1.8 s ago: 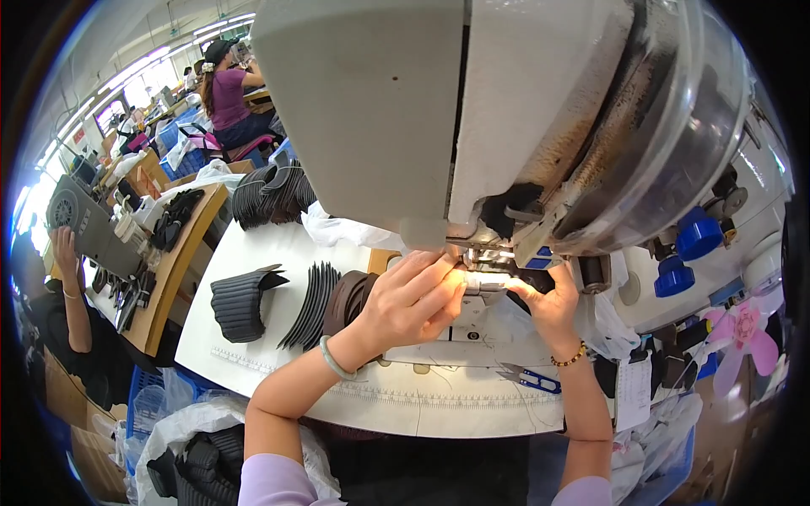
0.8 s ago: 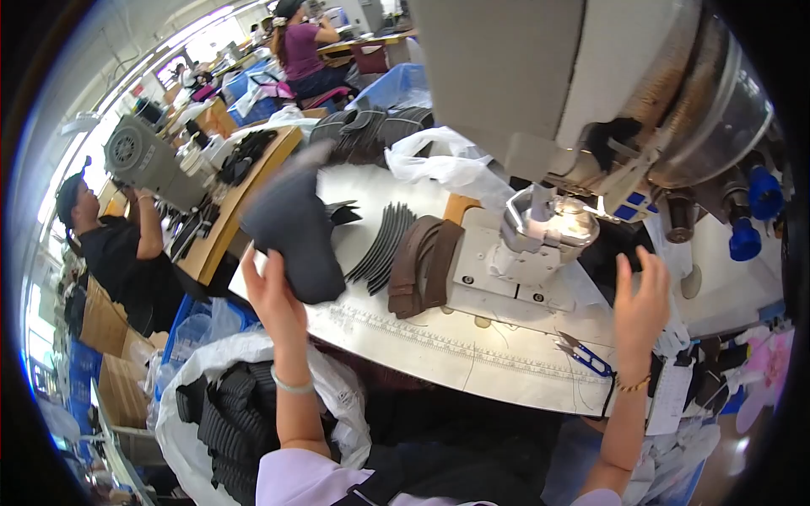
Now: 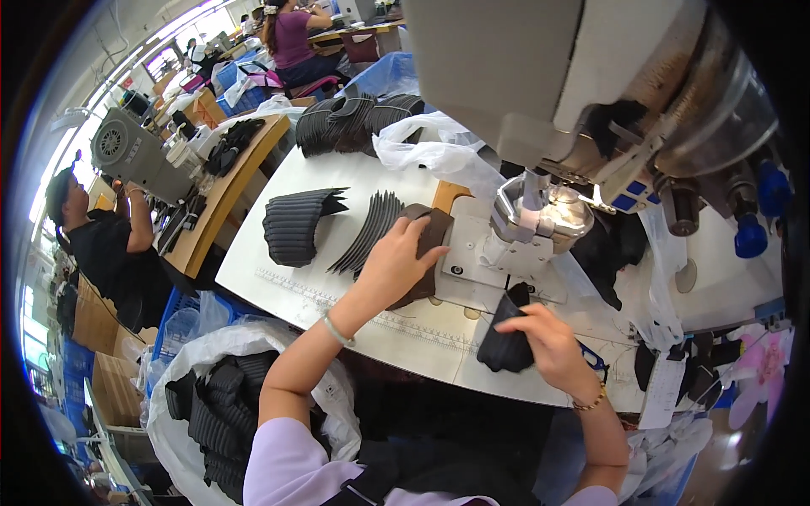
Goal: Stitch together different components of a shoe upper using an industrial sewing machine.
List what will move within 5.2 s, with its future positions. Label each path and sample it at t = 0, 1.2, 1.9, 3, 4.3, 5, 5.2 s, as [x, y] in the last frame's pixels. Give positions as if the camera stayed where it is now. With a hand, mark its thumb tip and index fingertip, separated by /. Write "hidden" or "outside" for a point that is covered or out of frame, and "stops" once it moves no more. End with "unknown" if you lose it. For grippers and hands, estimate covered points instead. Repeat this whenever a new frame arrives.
black ribbed fabric panel: [509, 334] [547, 271] [563, 278] [559, 281] [568, 277] stops
curved brown leather strip: [428, 247] [448, 262] [534, 298] [526, 294] [541, 290] stops
left hand: [433, 248]/[426, 228] [449, 234]/[465, 203] [507, 274]/[541, 247] [505, 268]/[535, 249] [502, 261]/[541, 234] [499, 263]/[539, 234] [500, 261]/[534, 231]
right hand: [524, 335]/[511, 326] [544, 309]/[560, 266] [573, 282]/[563, 243] [559, 284]/[556, 260] [563, 277]/[565, 247] [566, 280]/[564, 256] [568, 280]/[566, 258]

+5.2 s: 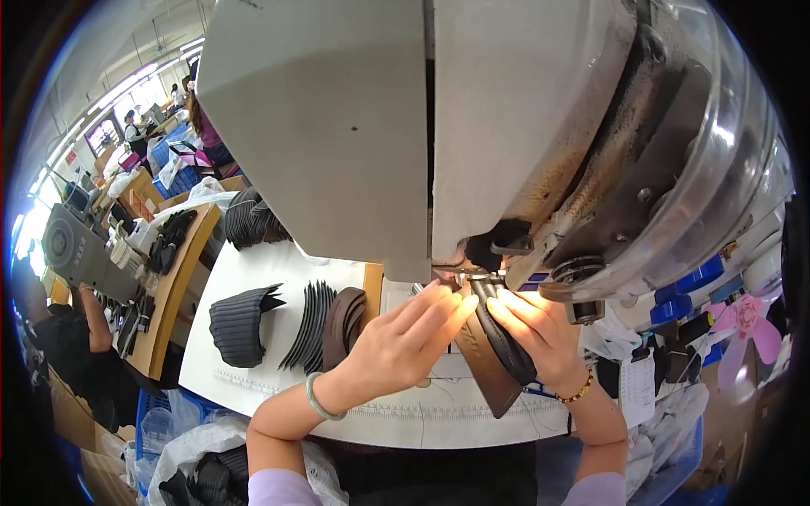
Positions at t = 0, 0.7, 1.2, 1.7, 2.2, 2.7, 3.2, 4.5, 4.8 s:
black ribbed fabric panel: [504, 334] [494, 328] [497, 325] [492, 310] [488, 312] stops
curved brown leather strip: [478, 352] [452, 340] [482, 357] [481, 343] [472, 341] stops
left hand: [435, 337]/[460, 304] [421, 327]/[444, 300] [441, 345]/[462, 323] [449, 342]/[471, 321] [438, 338]/[459, 320] [441, 343]/[453, 327] [445, 342]/[459, 324] [452, 339]/[464, 323] [448, 345]/[461, 329]
right hand: [507, 334]/[499, 318] [496, 336]/[489, 334] [499, 347]/[491, 335] [495, 338]/[487, 322] [492, 339]/[488, 324] [494, 341]/[486, 326] [495, 337]/[486, 323] [500, 336]/[489, 325] [495, 342]/[483, 329]

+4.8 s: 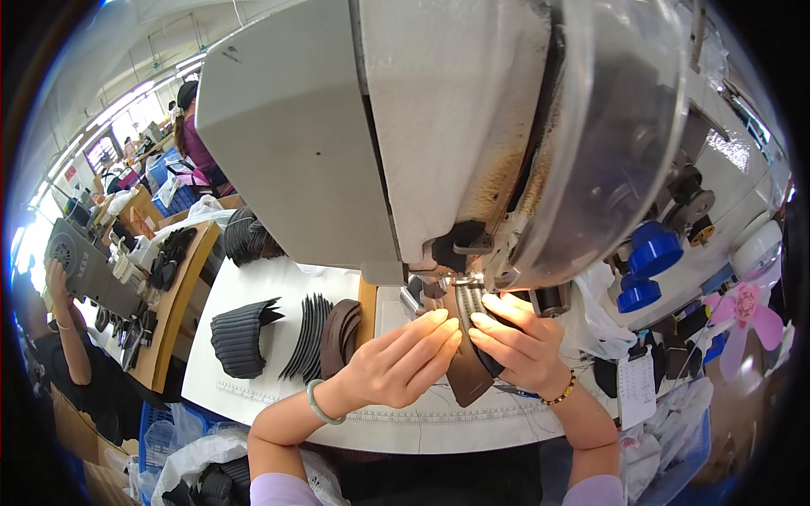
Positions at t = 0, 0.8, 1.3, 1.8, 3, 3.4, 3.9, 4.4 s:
curved brown leather strip: [461, 348] [455, 333] [462, 342] [461, 339] [456, 325] [432, 297] [445, 303] [442, 301]
left hand: [439, 348]/[450, 332] [429, 339]/[446, 313] [432, 353]/[451, 330] [432, 358]/[450, 336] [428, 342]/[446, 315] [429, 319]/[431, 293] [445, 347]/[456, 331] [447, 346]/[455, 336]
right hand: [486, 345]/[473, 332] [489, 337]/[473, 328] [489, 336]/[474, 329] [485, 339]/[473, 330] [484, 323]/[469, 311] [479, 326]/[472, 315] [481, 328]/[476, 318] [473, 331]/[480, 311]

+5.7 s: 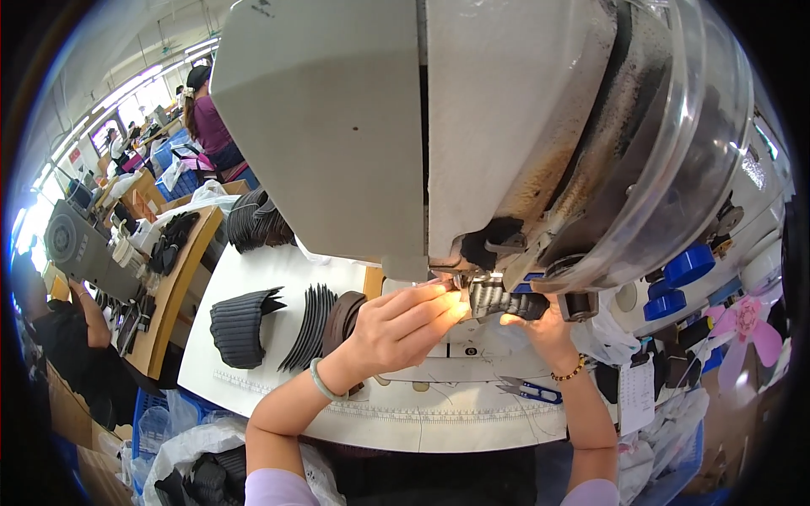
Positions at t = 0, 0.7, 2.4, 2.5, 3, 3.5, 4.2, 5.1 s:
black ribbed fabric panel: [504, 301] [499, 297] [485, 412] [468, 416] [460, 428] [451, 435] [446, 438] [454, 435]
curved brown leather strip: [445, 282] [443, 283] [486, 361] [467, 370] [453, 383] [450, 387] [453, 398] [451, 399]
left hand: [442, 320]/[458, 310] [448, 314]/[458, 307] [436, 396]/[441, 367] [437, 401]/[444, 380] [423, 410]/[427, 387] [421, 409]/[424, 386] [422, 410]/[432, 395] [431, 420]/[430, 395]
right hand: [495, 317]/[511, 292] [495, 315]/[519, 292] [504, 409]/[501, 378] [475, 419]/[470, 396] [463, 431]/[460, 408] [458, 428]/[452, 409] [476, 421]/[473, 401] [489, 409]/[483, 390]

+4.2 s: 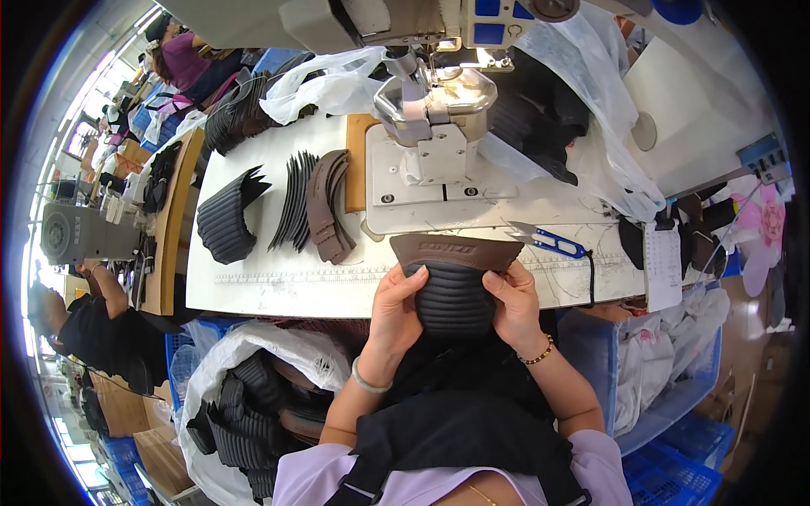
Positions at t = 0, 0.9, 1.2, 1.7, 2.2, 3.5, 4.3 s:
black ribbed fabric panel: [453, 301] [462, 297] [465, 300] [393, 325] [401, 330] hidden hidden
curved brown leather strip: [456, 250] [454, 253] [458, 254] [424, 286] [438, 302] hidden hidden
left hand: [422, 268]/[432, 251] [433, 278]/[429, 250] [437, 282]/[433, 254] [399, 267]/[416, 256] [433, 257]/[432, 282] [214, 206]/[184, 215] [341, 170]/[321, 156]
right hand: [485, 277]/[478, 253] [500, 263]/[490, 241] [503, 265]/[493, 240] [433, 347]/[417, 323] [420, 356]/[406, 320] [562, 150]/[564, 135] [604, 133]/[606, 105]

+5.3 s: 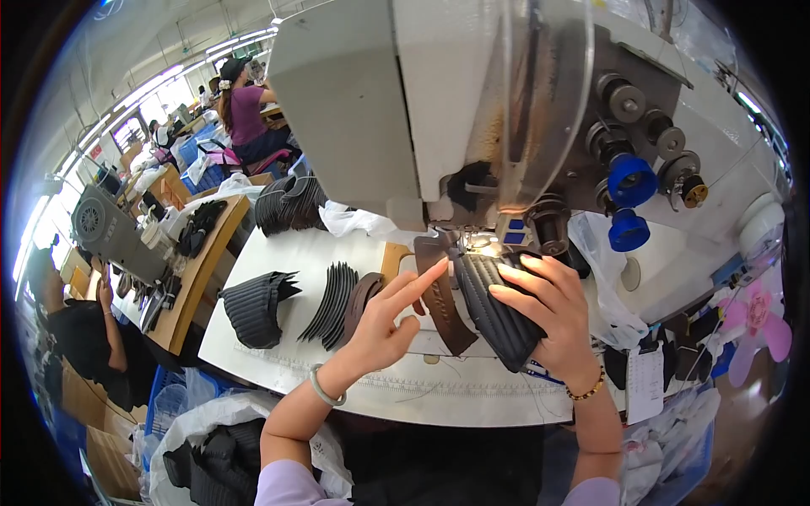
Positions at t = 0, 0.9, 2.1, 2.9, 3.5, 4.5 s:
curved brown leather strip: [439, 297] [465, 327] [484, 325] [487, 325] [478, 325] [484, 321]
left hand: [414, 316]/[442, 261] [446, 315]/[468, 296] [440, 311]/[473, 274] [447, 305]/[469, 273] [446, 308]/[463, 292] [446, 316]/[463, 294]
right hand: [506, 320]/[500, 289] [503, 315]/[491, 296] [500, 311]/[504, 286] [501, 309]/[503, 282] [500, 314]/[488, 304] [499, 317]/[493, 300]

